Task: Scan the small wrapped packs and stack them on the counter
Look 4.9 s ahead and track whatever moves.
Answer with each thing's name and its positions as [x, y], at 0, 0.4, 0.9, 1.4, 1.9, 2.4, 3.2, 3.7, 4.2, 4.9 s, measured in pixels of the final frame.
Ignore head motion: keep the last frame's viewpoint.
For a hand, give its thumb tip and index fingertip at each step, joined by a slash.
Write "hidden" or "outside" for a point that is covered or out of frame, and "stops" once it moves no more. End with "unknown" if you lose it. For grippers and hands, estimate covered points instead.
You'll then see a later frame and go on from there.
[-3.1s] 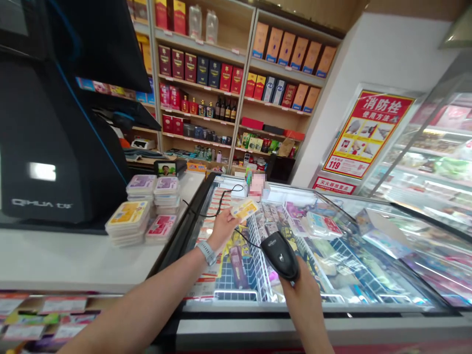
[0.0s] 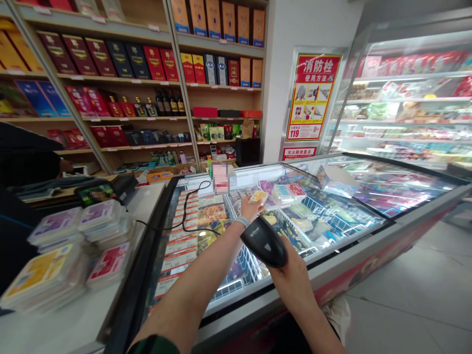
yellow-label wrapped pack: [258, 197] [261, 198] [266, 199] stops
red-label wrapped pack: [109, 263] [109, 263] [109, 263] [109, 263] [109, 263] [109, 263] [109, 263] [112, 255] [129, 246] [187, 248]

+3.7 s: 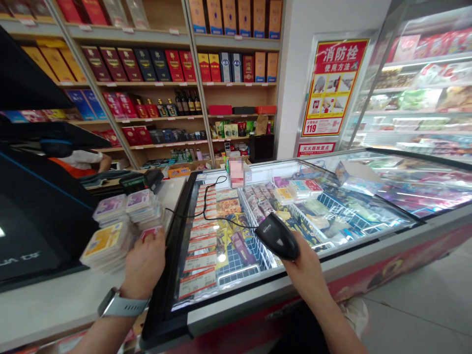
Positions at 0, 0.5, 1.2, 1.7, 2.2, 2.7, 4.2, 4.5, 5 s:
black barcode scanner: [277, 237] [278, 238] [281, 237] [280, 237] [279, 237] [280, 235] [278, 235] [276, 233] [260, 220]
red-label wrapped pack: [150, 234] [163, 227] [210, 233] [221, 242] [222, 234] [222, 231] [229, 196] [226, 193] [219, 190]
left hand: [164, 243]/[162, 231] [153, 240]/[161, 226] [207, 227]/[214, 230] [222, 245]/[228, 227] [228, 250]/[224, 216] [227, 247]/[226, 213] [219, 197]/[226, 195] [218, 198]/[223, 195] [215, 198]/[218, 196]
right hand: [285, 250]/[282, 233] [286, 250]/[282, 233] [286, 250]/[285, 233] [288, 250]/[284, 234] [287, 251]/[284, 235] [287, 249]/[283, 233] [285, 249]/[282, 232] [283, 247]/[281, 232] [274, 233]/[267, 218]

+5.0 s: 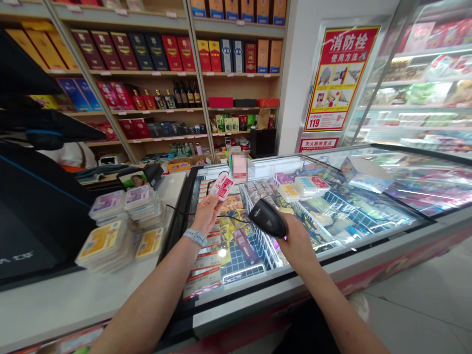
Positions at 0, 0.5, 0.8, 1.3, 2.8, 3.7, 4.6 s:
black barcode scanner: [268, 218] [260, 216] [258, 217] [255, 221] [259, 216] stops
right hand: [282, 233]/[275, 217] [273, 230]/[267, 215] [271, 231]/[265, 216] [268, 234]/[263, 220] [271, 230]/[266, 220] stops

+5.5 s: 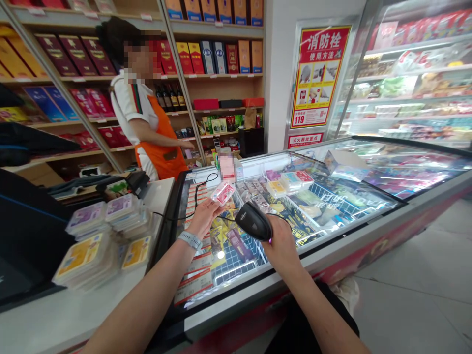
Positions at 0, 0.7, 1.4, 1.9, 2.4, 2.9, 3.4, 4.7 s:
black barcode scanner: [254, 221] [259, 221] [267, 220] [268, 220] [268, 222] [265, 223] [262, 227] [262, 231]
red-label wrapped pack: [223, 194] [255, 185] [272, 183] [274, 183] stops
left hand: [222, 202]/[223, 197] [252, 191]/[252, 190] [273, 190]/[272, 187] unknown
right hand: [267, 234]/[261, 220] [271, 235]/[266, 219] [276, 234]/[273, 221] [277, 234]/[274, 221] [277, 236]/[273, 223] [275, 237]/[271, 222] [274, 240]/[269, 224] [276, 243]/[268, 227]

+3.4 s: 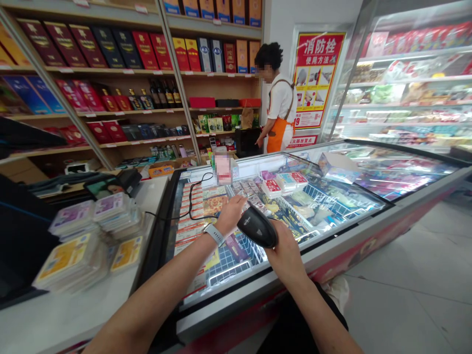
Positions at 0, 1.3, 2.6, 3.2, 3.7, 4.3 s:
yellow-label wrapped pack: [127, 253] [133, 248] [168, 232] [199, 202] [212, 199] [206, 208]
left hand: [246, 209]/[250, 201] [133, 264]/[142, 259] [172, 246]/[154, 219] [192, 213]/[192, 198] [199, 191]/[207, 188] [205, 214]/[209, 198]

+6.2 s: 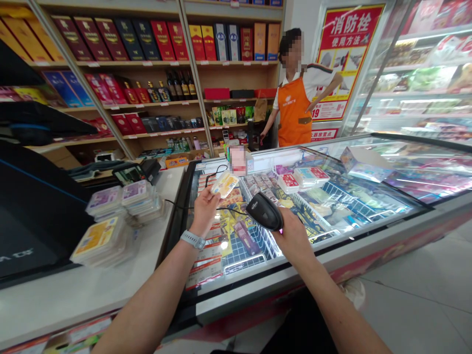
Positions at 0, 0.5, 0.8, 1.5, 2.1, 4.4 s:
black barcode scanner: [265, 211] [265, 212] [265, 213] [266, 214] [270, 215] [279, 219]
yellow-label wrapped pack: [225, 184] [224, 184] [225, 184] [225, 185] [235, 187] [296, 178]
right hand: [277, 226]/[271, 212] [277, 226]/[272, 213] [277, 226]/[272, 215] [277, 227]/[273, 213] [283, 229]/[278, 214] [289, 233]/[285, 220]

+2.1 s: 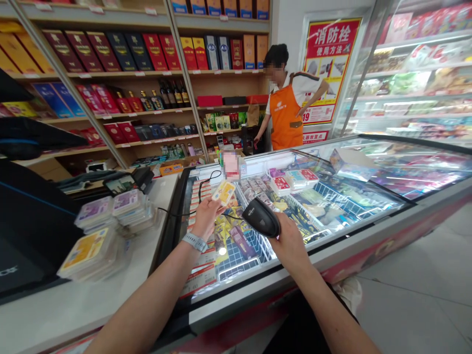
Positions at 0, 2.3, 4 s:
yellow-label wrapped pack: [224, 193] [284, 181] [284, 181]

